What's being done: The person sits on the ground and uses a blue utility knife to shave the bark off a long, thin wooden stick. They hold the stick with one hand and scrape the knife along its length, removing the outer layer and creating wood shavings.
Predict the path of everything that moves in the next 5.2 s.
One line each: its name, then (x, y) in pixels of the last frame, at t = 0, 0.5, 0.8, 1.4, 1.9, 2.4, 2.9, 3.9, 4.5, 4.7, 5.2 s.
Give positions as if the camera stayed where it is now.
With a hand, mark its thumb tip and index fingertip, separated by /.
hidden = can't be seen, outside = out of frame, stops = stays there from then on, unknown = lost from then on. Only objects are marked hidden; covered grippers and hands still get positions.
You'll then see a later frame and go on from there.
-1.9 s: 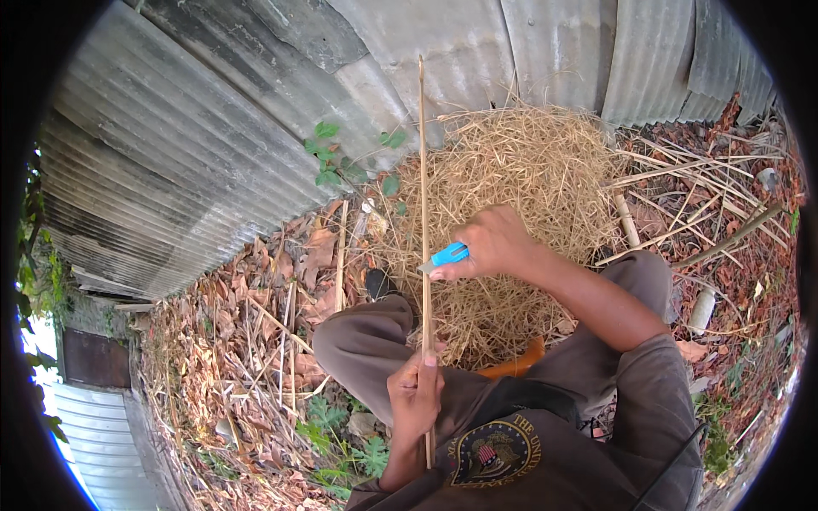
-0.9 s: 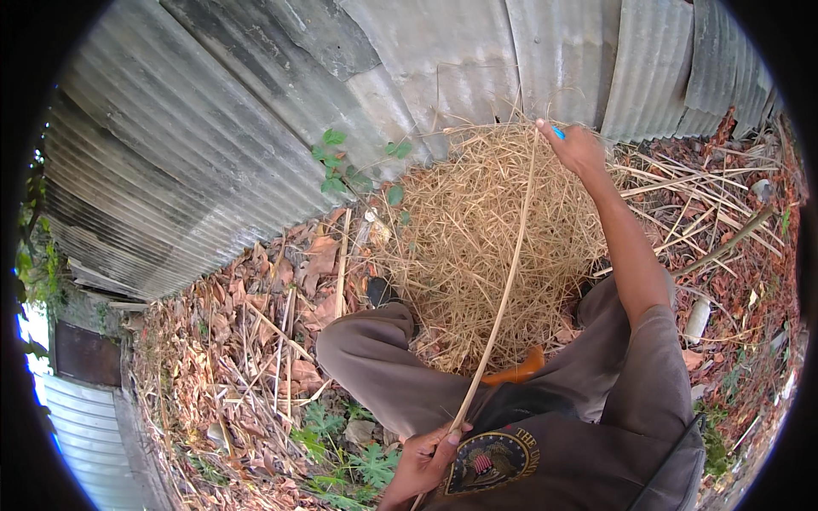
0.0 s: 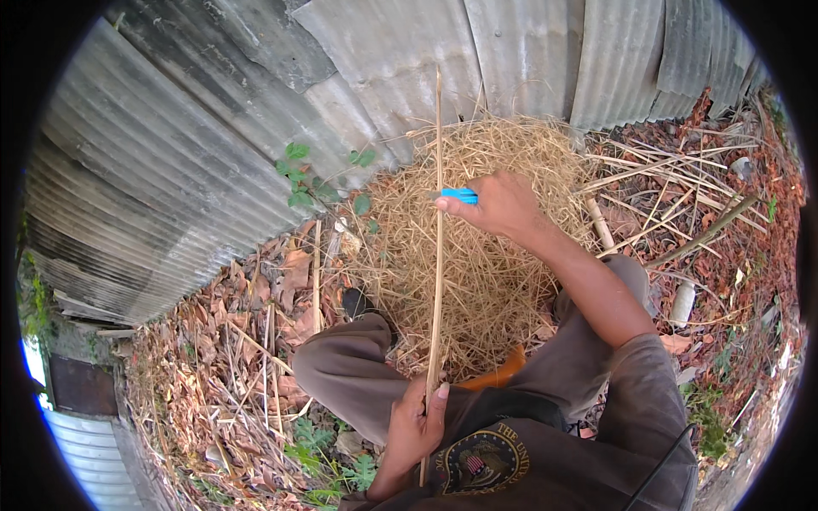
long thin wooden stick: (438, 284) (420, 300) (446, 314) (413, 301) (424, 303) (419, 316) (453, 332) (421, 296) (424, 299) (427, 304) (440, 316)
blue utility knife: (463, 195) (444, 245) (474, 182) (448, 255) (453, 233) (453, 223) (528, 135) (451, 270) (456, 249) (461, 228) (492, 140)
left hand: (439, 385)/(435, 373) (427, 396)/(421, 377) (447, 421)/(440, 402) (417, 390)/(430, 392) (439, 415)/(436, 415) (408, 399)/(420, 411) (410, 446)/(420, 459) (414, 362)/(423, 385) (413, 375)/(424, 401) (413, 386)/(423, 413) (400, 436)/(407, 459)
right hand: (434, 224)/(482, 223) (428, 255)/(469, 240) (458, 176)/(499, 186) (428, 268)/(473, 260) (430, 250)/(476, 246) (428, 240)/(473, 238) (500, 123)/(528, 159) (431, 284)/(471, 270) (436, 276)/(477, 250) (441, 243)/(482, 228) (466, 151)/(505, 149)

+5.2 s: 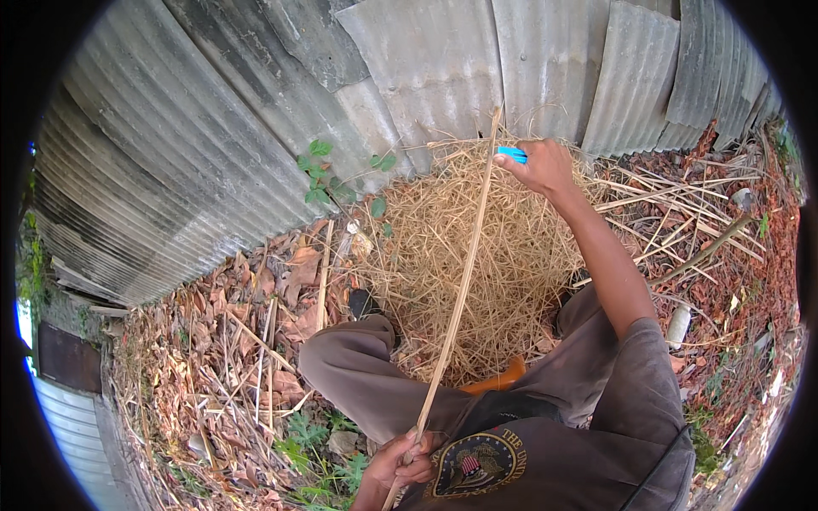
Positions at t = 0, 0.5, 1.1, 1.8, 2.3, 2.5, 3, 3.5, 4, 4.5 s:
long thin wooden stick: (458, 313) (424, 322) (426, 180) (413, 245) (414, 253) (427, 266) (434, 281) (445, 302) (436, 310) (432, 311)
blue utility knife: (515, 155) (563, 149) (467, 197) (453, 237) (457, 241) (452, 245) (459, 210) (470, 190) (467, 206) (480, 215)
left hand: (410, 428)/(415, 452) (394, 411)/(404, 434) (468, 278)/(477, 286) (381, 291)/(363, 279) (410, 310)/(418, 331) (416, 314)/(424, 341) (425, 334)/(431, 361) (440, 348)/(442, 374) (429, 356)/(433, 383) (429, 360)/(432, 384)
right hand: (493, 162)/(525, 164) (541, 137)/(567, 165) (439, 207)/(448, 220) (462, 228)/(452, 221) (443, 262)/(469, 238) (437, 269)/(468, 243) (446, 236)/(477, 213) (460, 210)/(484, 188) (450, 215)/(483, 210) (452, 193)/(483, 220)

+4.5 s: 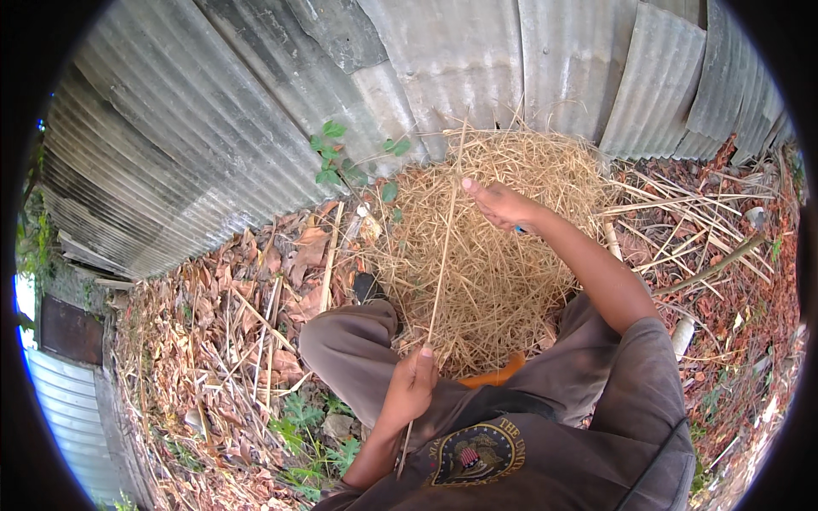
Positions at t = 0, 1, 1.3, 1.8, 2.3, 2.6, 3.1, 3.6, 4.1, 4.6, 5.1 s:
long thin wooden stick: (436, 301) (439, 302) (452, 311) (434, 292) (426, 278) (425, 292) (435, 295) (442, 314) (448, 311) (443, 305) (460, 313)
blue utility knife: (492, 207) (486, 204) (499, 175) (583, 147) (466, 242) (457, 277) (467, 221) (480, 193) (480, 178) (487, 175) (499, 158)
left hand: (428, 351)/(430, 376) (431, 363)/(430, 377) (440, 374)/(435, 387) (414, 359)/(426, 384) (420, 328)/(441, 328) (414, 324)/(426, 339) (426, 327)/(440, 346) (431, 339)/(444, 361) (443, 335)/(450, 356) (439, 353)/(442, 374) (451, 378)/(451, 393)
right hand: (465, 183)/(495, 213) (469, 181)/(488, 220) (486, 189)/(511, 168) (568, 136)/(589, 161) (450, 259)/(485, 244) (443, 306)/(472, 276) (445, 240)/(483, 235) (459, 215)/(493, 199) (466, 190)/(497, 184) (471, 190)/(502, 177) (487, 165)/(515, 161)

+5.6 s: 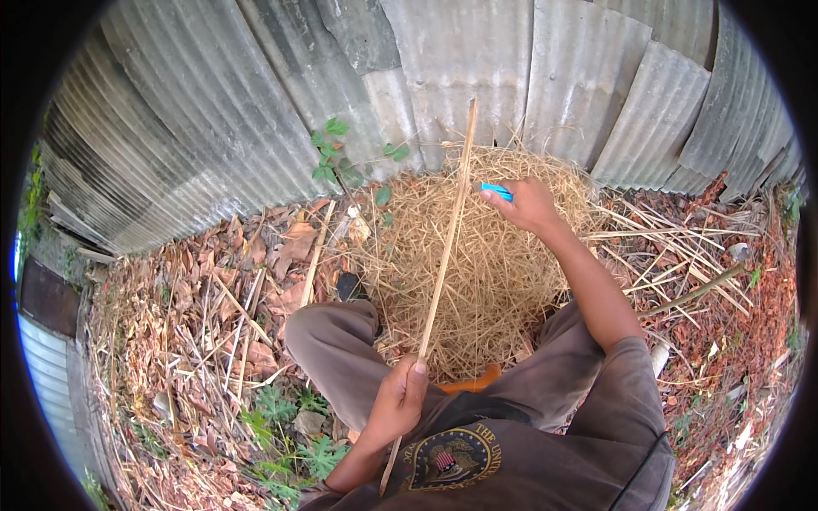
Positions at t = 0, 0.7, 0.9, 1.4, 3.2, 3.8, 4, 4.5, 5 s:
long thin wooden stick: (436, 298) (444, 287) (446, 288) (455, 308) (436, 297) (425, 293) (420, 296) (437, 309) (422, 291)
blue utility knife: (500, 192) (487, 207) (488, 203) (511, 167) (475, 205) (462, 184) (469, 196) (479, 196) (459, 204)
left hand: (422, 363)/(422, 381) (428, 361)/(424, 371) (429, 367)/(426, 375) (431, 384)/(428, 388) (429, 340)/(438, 355) (425, 323)/(433, 336) (419, 327)/(428, 339) (434, 339)/(436, 356) (411, 348)/(414, 361)
right hand: (482, 194)/(508, 205) (468, 221)/(488, 215) (472, 211)/(495, 198) (496, 176)/(522, 163) (455, 219)/(488, 206) (443, 191)/(472, 198) (447, 192)/(473, 211) (470, 217)/(487, 189) (458, 203)/(476, 227)

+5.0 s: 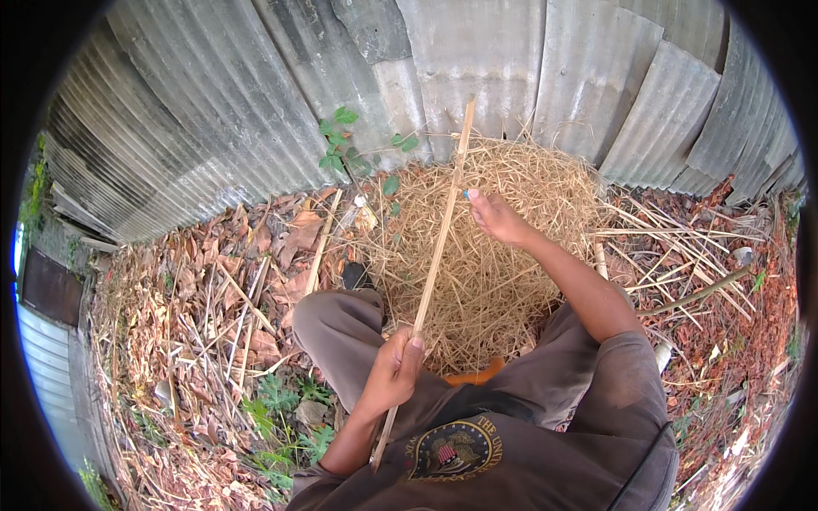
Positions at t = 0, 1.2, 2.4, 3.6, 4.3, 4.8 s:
long thin wooden stick: (431, 281) (450, 271) (445, 283) (439, 298) (438, 285) (460, 298)
blue utility knife: (469, 195) (498, 178) (490, 178) (506, 167) (483, 200) (514, 159)
left hand: (419, 339)/(420, 352) (436, 350)/(435, 358) (436, 359)/(437, 369) (423, 366)/(422, 377) (425, 358)/(429, 367) (439, 380)/(440, 388)
right hand: (468, 194)/(486, 219) (479, 196)/(514, 180) (477, 178)/(500, 191) (494, 171)/(515, 177) (471, 205)/(493, 199) (498, 168)/(519, 156)

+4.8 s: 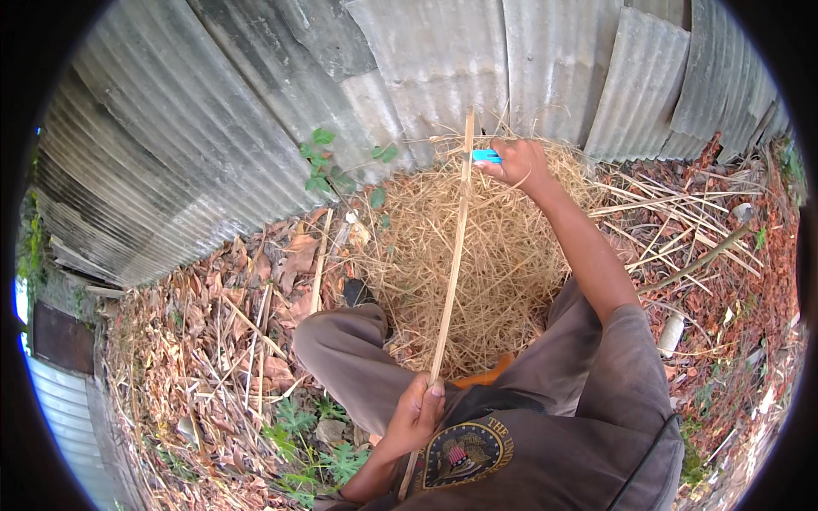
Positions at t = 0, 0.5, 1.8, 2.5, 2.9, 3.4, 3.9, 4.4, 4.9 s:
long thin wooden stick: (450, 304) (434, 294) (428, 305) (462, 288) (423, 312) (411, 288) (422, 288) (430, 304) (447, 318)
blue utility knife: (488, 156) hidden (499, 155) (538, 131) (564, 140) (459, 219) (450, 217) (455, 200) (512, 146)
left hand: (440, 388)/(442, 395) (426, 367)/(431, 378) (414, 382)/(418, 391) (436, 349)/(440, 363) (411, 372)/(418, 383) (408, 336)/(420, 349) (426, 342)/(433, 353) (436, 362)/(438, 372) (428, 380)/(425, 379)
right hand: (473, 168)/(494, 152) (460, 156)/(479, 171) (468, 155)/(473, 153) (541, 114)/(539, 119) (554, 140)/(561, 152) (440, 238)/(476, 228) (427, 241)/(466, 230) (437, 216)/(470, 204) (486, 153)/(516, 162)

